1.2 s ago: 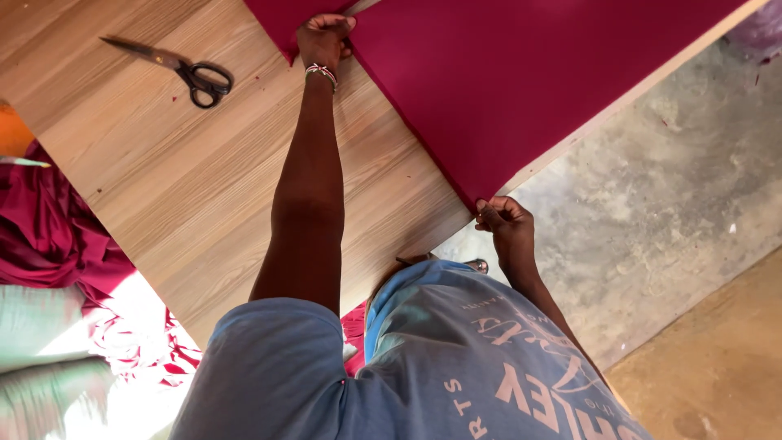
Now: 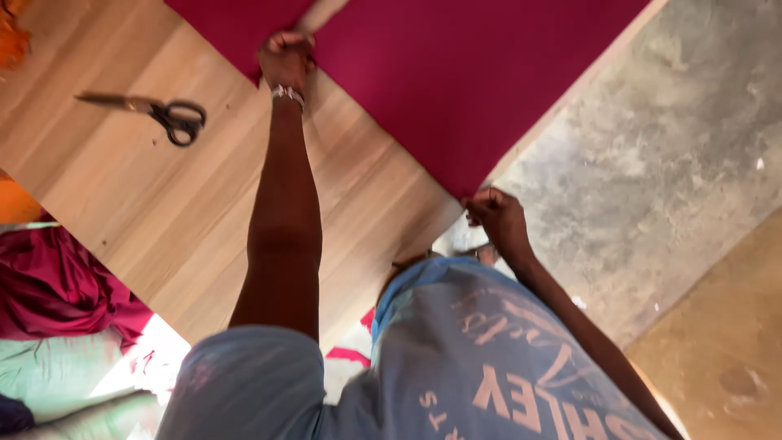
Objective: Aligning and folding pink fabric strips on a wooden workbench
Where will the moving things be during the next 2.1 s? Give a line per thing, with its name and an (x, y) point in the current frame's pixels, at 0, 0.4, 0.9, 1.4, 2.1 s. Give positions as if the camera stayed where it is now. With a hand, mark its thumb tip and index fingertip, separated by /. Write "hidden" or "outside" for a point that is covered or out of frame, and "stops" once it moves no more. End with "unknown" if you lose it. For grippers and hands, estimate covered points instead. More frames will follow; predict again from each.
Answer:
wide dark pink fabric strip: (470, 67) (477, 64) (469, 59) (465, 47) outside
left hand: (302, 41)/(300, 34) (307, 46)/(306, 40) (308, 34)/(300, 36) (305, 34)/(298, 35) (294, 32)/(284, 24)

